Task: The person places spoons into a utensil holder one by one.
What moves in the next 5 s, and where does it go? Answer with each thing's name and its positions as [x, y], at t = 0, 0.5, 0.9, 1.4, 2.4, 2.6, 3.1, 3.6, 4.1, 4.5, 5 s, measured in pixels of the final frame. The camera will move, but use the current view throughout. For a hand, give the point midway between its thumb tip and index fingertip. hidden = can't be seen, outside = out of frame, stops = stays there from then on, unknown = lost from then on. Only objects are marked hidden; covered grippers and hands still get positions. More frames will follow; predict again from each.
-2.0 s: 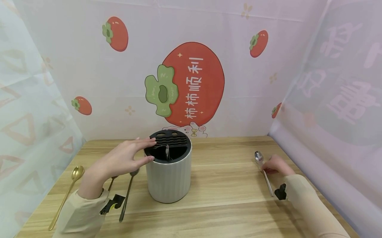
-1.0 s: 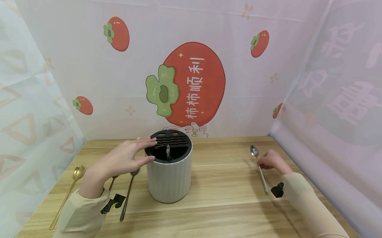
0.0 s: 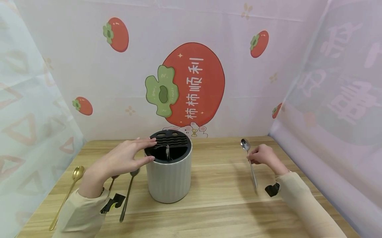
long silver spoon: [250, 163] [245, 160] [241, 159] [237, 157] [228, 152] [227, 151] [223, 149] [218, 146] [212, 142] [207, 139] [202, 134]
right hand: [250, 160] [244, 157] [240, 155] [236, 153] [228, 149] [227, 148] [222, 146] [217, 142] [210, 138] [205, 135] [200, 131]

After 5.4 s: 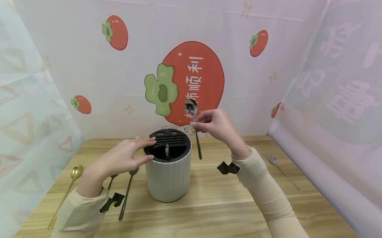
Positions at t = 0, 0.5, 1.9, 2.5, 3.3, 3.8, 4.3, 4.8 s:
long silver spoon: [195, 128] [187, 126] [182, 124] [185, 129] [185, 136] [185, 140] [169, 151] [169, 151]
right hand: [193, 125] [185, 122] [181, 120] [184, 125] [184, 133] [184, 138] [188, 137] [199, 137]

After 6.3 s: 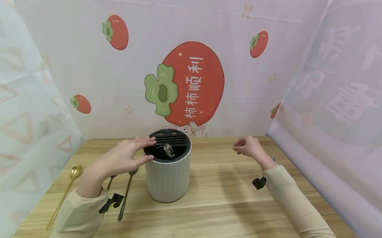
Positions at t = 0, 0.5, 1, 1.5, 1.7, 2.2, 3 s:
small silver spoon: [275, 161] [275, 161] [275, 161] [275, 161] [275, 161] [275, 161] [285, 172]
right hand: [234, 148] [245, 153] [254, 155] [261, 157] [264, 158] [272, 162] [283, 170]

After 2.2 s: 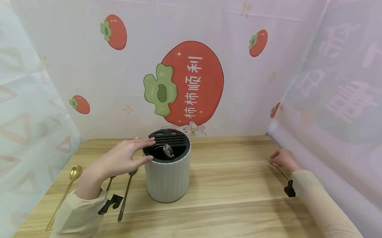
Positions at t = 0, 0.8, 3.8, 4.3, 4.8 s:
small silver spoon: [282, 172] [284, 173] [280, 169] [276, 166] hidden
right hand: [273, 161] [283, 169] [282, 172] [277, 169] unknown

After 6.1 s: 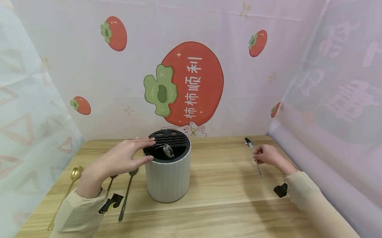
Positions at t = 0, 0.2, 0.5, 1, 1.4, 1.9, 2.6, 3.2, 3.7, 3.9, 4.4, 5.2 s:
small silver spoon: [255, 157] [253, 155] [251, 155] [247, 152] [244, 149] [239, 147] [229, 145] [222, 143] [216, 140] [212, 138] [203, 133] [193, 127]
right hand: [256, 158] [254, 157] [251, 156] [246, 152] [244, 149] [238, 146] [229, 144] [221, 143] [215, 140] [211, 139] [201, 134] [192, 127]

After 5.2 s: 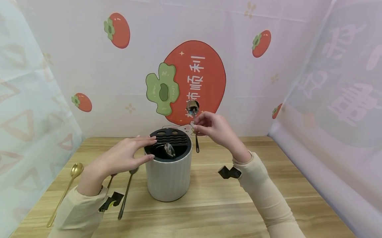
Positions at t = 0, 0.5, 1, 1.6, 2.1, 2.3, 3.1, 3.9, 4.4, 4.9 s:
small silver spoon: [195, 126] [191, 122] [184, 122] [181, 127] [182, 131] [182, 132] [186, 135] [168, 152] stops
right hand: [194, 127] [190, 123] [183, 123] [180, 127] [181, 130] [182, 132] [185, 134] [186, 138] [187, 139] [186, 142]

